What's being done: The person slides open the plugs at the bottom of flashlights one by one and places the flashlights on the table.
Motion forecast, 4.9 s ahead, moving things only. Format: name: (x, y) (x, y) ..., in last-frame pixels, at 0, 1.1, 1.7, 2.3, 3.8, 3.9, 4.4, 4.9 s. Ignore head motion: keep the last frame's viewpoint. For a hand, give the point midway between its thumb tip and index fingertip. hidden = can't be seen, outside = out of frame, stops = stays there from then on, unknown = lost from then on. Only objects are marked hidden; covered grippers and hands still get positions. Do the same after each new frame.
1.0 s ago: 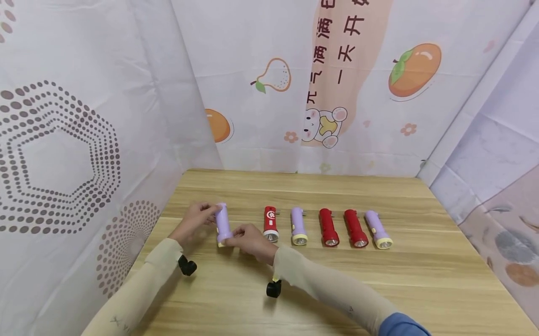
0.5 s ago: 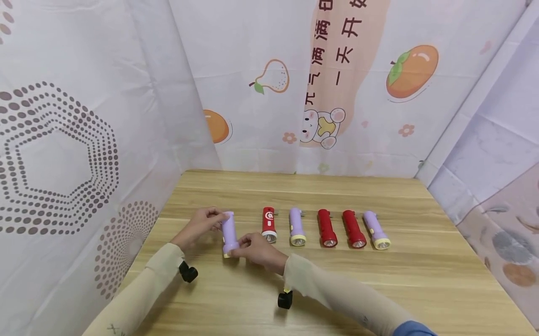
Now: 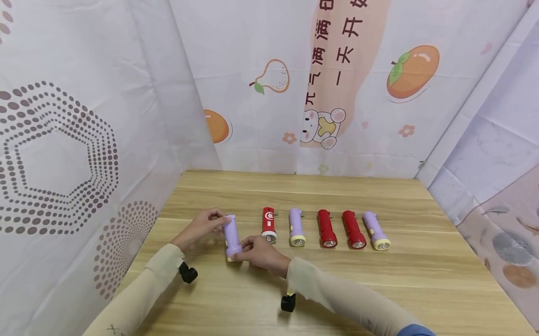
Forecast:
purple flashlight with yellow rim: (232, 237) (235, 242) (234, 247) stops
left hand: (224, 222) (228, 231) (229, 242) (229, 240) stops

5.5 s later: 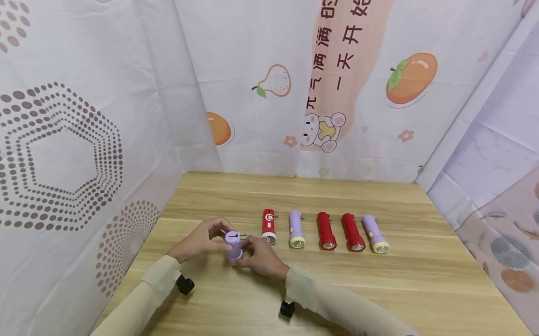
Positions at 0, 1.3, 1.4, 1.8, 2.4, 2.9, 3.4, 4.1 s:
purple flashlight with yellow rim: (234, 247) (233, 236) (233, 234) (233, 229) (234, 224) stops
left hand: (229, 243) (231, 220) (231, 217) (231, 211) (231, 208) (231, 206) (234, 206) (236, 210)
right hand: (232, 259) (230, 254) (230, 253) (231, 248) (231, 242) (229, 240) (232, 237) (232, 236)

